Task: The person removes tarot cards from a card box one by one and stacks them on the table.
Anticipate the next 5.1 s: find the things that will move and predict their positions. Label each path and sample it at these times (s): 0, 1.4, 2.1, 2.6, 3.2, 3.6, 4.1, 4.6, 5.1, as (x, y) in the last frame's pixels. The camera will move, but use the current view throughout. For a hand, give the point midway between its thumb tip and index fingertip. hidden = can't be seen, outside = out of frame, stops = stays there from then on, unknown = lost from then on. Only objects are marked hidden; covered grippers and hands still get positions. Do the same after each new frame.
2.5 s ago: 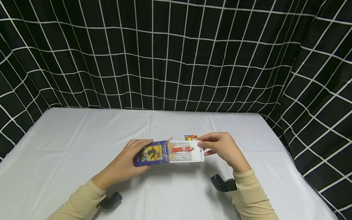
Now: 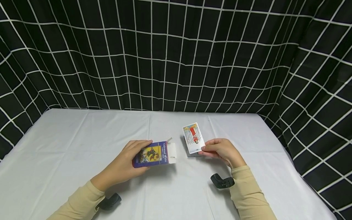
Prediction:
tarot card with red-robed figure: (194, 138) (193, 145) (193, 146) (193, 147) (189, 140) stops
right hand: (208, 144) (205, 154) (206, 154) (206, 153) (205, 143) (196, 140) (191, 142) (185, 145) (182, 146)

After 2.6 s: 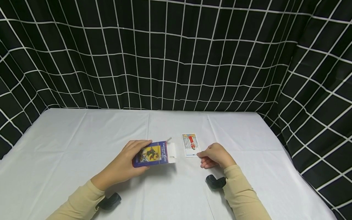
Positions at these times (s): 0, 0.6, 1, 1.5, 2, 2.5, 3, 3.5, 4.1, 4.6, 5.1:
tarot card with red-robed figure: (191, 145) (187, 138) stops
right hand: (205, 152) (204, 141) (195, 139) (190, 141) (184, 144) (181, 145) (178, 146) (179, 148) (181, 146) (186, 143) (188, 143)

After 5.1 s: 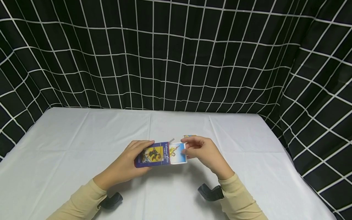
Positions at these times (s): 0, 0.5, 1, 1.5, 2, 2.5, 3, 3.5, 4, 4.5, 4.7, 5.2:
tarot card with yellow figure and wands: (178, 153) (179, 153) (181, 152) (183, 152) (185, 151) (189, 151) (194, 144) (195, 139) (196, 137) stops
right hand: (190, 144) (193, 141) (196, 139) (200, 139) (203, 138) (206, 139) (213, 135) (215, 136) (214, 138) (213, 141) stops

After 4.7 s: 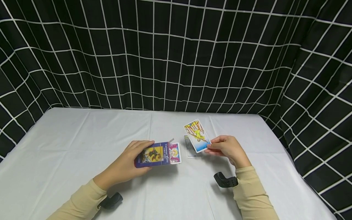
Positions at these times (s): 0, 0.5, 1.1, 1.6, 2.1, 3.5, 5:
tarot card with yellow figure and wands: (197, 136) (196, 135) (194, 140) (194, 142) (193, 143) (193, 146) (193, 146)
right hand: (213, 142) (210, 141) (209, 144) (207, 146) (205, 147) (207, 154) (199, 140)

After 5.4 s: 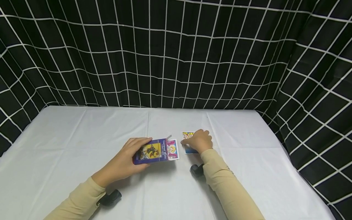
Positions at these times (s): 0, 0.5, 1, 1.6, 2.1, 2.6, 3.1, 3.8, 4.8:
tarot card with pink-winged angel: (173, 150) (172, 149) (173, 149) (173, 150) (173, 150) (174, 151) (175, 152) (178, 150) (181, 149)
right hand: (197, 136) (195, 130) (191, 138) (189, 142) (187, 143) (186, 143) (185, 142) (192, 140) (196, 138)

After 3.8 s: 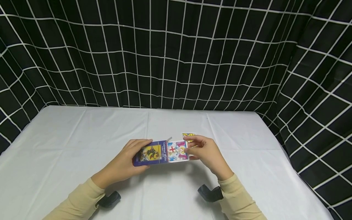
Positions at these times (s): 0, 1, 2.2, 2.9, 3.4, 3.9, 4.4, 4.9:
tarot card with pink-winged angel: (178, 151) (181, 151) (185, 150) (189, 149) (194, 141) (193, 140) (191, 140) (192, 136)
right hand: (192, 141) (196, 140) (203, 138) (207, 137) (213, 135) (210, 139) (208, 139) (208, 141)

